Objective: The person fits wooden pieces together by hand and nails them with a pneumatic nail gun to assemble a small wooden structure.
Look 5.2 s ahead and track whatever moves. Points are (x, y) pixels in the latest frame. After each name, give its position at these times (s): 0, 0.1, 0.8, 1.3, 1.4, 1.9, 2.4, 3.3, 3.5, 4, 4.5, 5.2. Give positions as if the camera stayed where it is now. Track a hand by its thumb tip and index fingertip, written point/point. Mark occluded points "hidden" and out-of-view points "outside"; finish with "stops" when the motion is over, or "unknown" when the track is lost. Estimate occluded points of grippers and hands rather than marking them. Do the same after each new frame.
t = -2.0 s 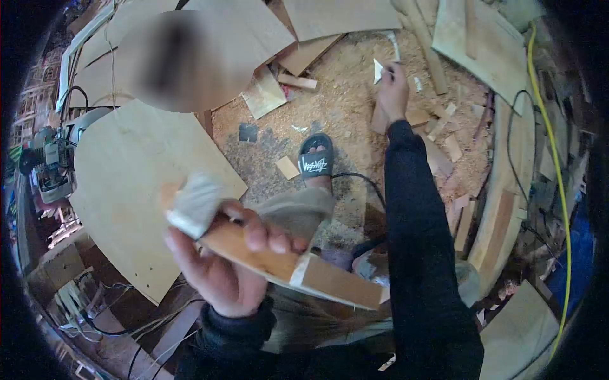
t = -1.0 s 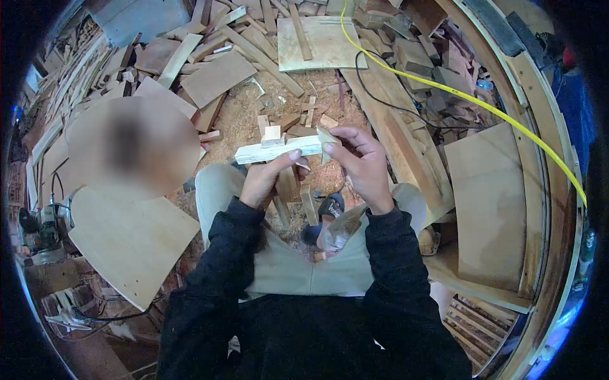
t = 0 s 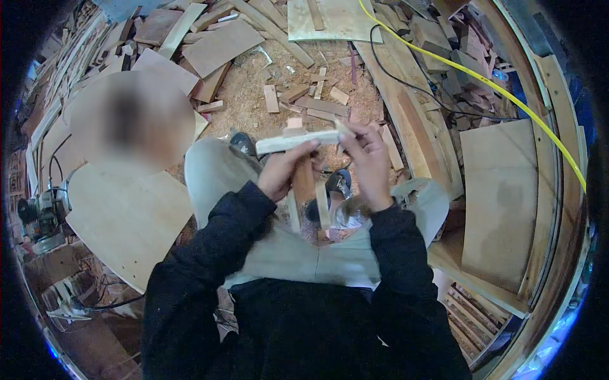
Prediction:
small wooden cross-piece structure: (303, 163) (296, 174) (290, 160) (319, 148) (324, 153) (354, 156) (396, 181) (405, 182) (392, 180) (464, 140) (423, 176) (345, 173)
small triangular plywood piece: (343, 129) (336, 143) (327, 133) (369, 128) (369, 132) (334, 168) (372, 202) (390, 203) hidden hidden hidden (299, 164)
left hand: (313, 142)/(318, 148) (308, 153)/(312, 162) (300, 144)/(307, 151) (294, 198)/(296, 174) (282, 189)/(282, 165) (350, 187)/(355, 149) (380, 210)/(399, 168) (391, 215)/(404, 175) (396, 207)/(402, 163) (384, 178)/(383, 147) (376, 168)/(375, 130) (314, 187)/(315, 152)
right hand: (342, 138)/(343, 131) (334, 150)/(336, 142) (322, 142)/(330, 128) (362, 144)/(373, 123) (362, 149)/(373, 127) (368, 181)/(347, 147) (429, 238)/(428, 181) (441, 226)/(447, 183) (438, 237)/(438, 184) (508, 299)/(545, 247) unknown

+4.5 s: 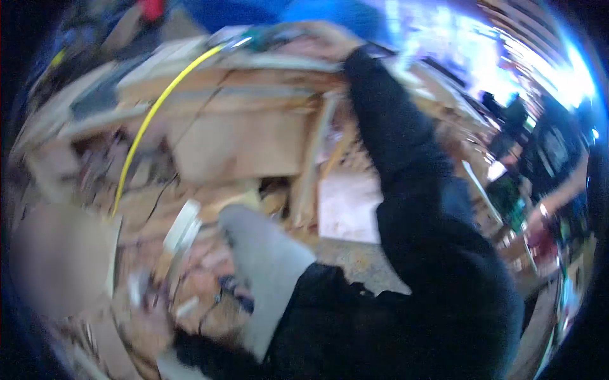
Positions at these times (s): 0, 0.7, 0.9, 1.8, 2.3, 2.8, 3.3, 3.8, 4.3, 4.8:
small wooden cross-piece structure: (176, 249) (148, 314) (149, 329) (157, 345) (164, 339) (150, 332) (152, 367) outside outside outside
small triangular plywood piece: hidden (151, 333) (152, 351) (156, 365) (155, 352) (151, 351) outside outside outside hidden
teal pneumatic nail gun: (276, 37) (258, 20) (243, 24) (137, 228) (126, 249) (113, 243) (130, 245) (154, 283) (174, 347) (177, 358)
left hand: (164, 286)/(147, 280) (160, 329)/(143, 324) (157, 344)/(140, 341) (165, 364)/(149, 357) (169, 353)/(148, 340) (161, 348)/(143, 341) outside outside outside outside
right hand: (291, 40)/(285, 36) (278, 7)/(270, 5) outside (180, 238)/(150, 231) (155, 262)/(132, 239) (152, 262)/(138, 240) (152, 260)/(154, 236) (205, 293)/(169, 270) (214, 353)/(186, 345) (204, 364)/(175, 349)

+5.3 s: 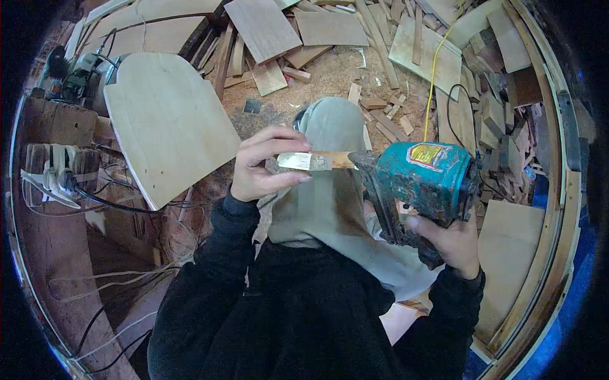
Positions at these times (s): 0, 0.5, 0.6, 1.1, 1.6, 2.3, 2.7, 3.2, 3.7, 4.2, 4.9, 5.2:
small wooden cross-piece structure: (325, 161) (325, 161) (325, 161) (327, 161) (332, 160) (333, 158) (334, 159) (334, 161) (341, 158) (337, 155) stops
teal pneumatic nail gun: (417, 184) (417, 185) (416, 184) (416, 186) (417, 185) (418, 185) (418, 186) (417, 189) (432, 208) (419, 209) (416, 205) (414, 204)
left hand: (307, 179)/(307, 147) (299, 176)/(303, 150) (295, 174)/(300, 148) (289, 174)/(297, 148) (294, 173)/(303, 150) (290, 172)/(302, 148) (292, 172)/(303, 148) (289, 174)/(299, 151) (285, 177)/(297, 149) (288, 177)/(298, 150) (289, 171)/(304, 148) (292, 171)/(303, 149)
right hand: (413, 222)/(425, 181) (413, 223)/(424, 184) (413, 222)/(425, 183) (412, 224)/(424, 183) (412, 222)/(425, 184) (416, 222)/(427, 182) (412, 226)/(431, 178) (413, 223)/(425, 184) (420, 231)/(432, 192) (423, 240)/(428, 196) (423, 226)/(430, 203) (423, 227)/(424, 199)

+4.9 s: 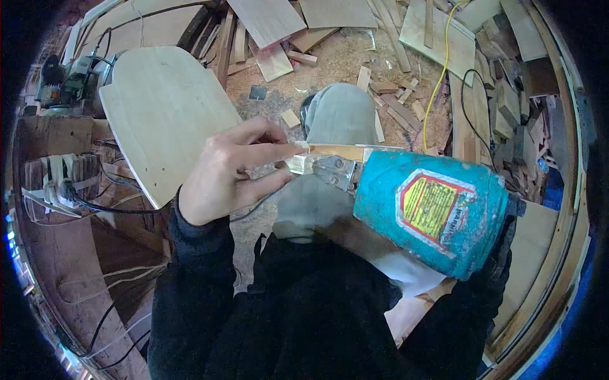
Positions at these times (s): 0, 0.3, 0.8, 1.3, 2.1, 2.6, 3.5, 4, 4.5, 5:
small wooden cross-piece structure: (335, 151) (334, 152) (332, 153) (316, 151) (312, 151) (310, 154) (310, 155) (308, 152) (310, 153) (344, 154)
teal pneumatic nail gun: (426, 209) (425, 211) (422, 209) (424, 196) (422, 193) (420, 198) (420, 194) (418, 185) (420, 188) (514, 201)
left hand: (284, 174)/(300, 148) (287, 174)/(299, 149) (291, 182)/(301, 156) (291, 174)/(299, 146) (291, 171)/(296, 144) (290, 171)/(294, 149) (291, 175)/(297, 152) (285, 174)/(293, 149) (286, 174)/(294, 149) (289, 159)/(297, 131)
right hand: (433, 234)/(442, 208) (432, 237)/(436, 205) (439, 248)/(443, 205) (442, 228)/(452, 189) (431, 223)/(437, 182) (434, 222)/(438, 180) (434, 216)/(434, 172) (422, 203)/(419, 159) (429, 200)/(426, 155) (485, 229)/(497, 201)

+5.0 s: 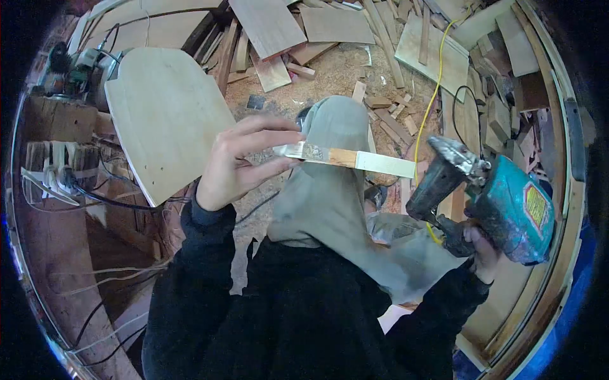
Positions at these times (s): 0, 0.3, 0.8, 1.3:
small wooden cross-piece structure: (341, 158) (349, 159) (339, 150) (392, 139)
teal pneumatic nail gun: (500, 204) (488, 206) (480, 201) (482, 207)
left hand: (290, 160)/(299, 134) (294, 163)/(303, 135) (305, 153)/(302, 118) (389, 132)/(372, 105)
right hand: (472, 232)/(483, 206) (467, 227)/(477, 208) (467, 214)/(472, 202) (473, 217)/(472, 211)

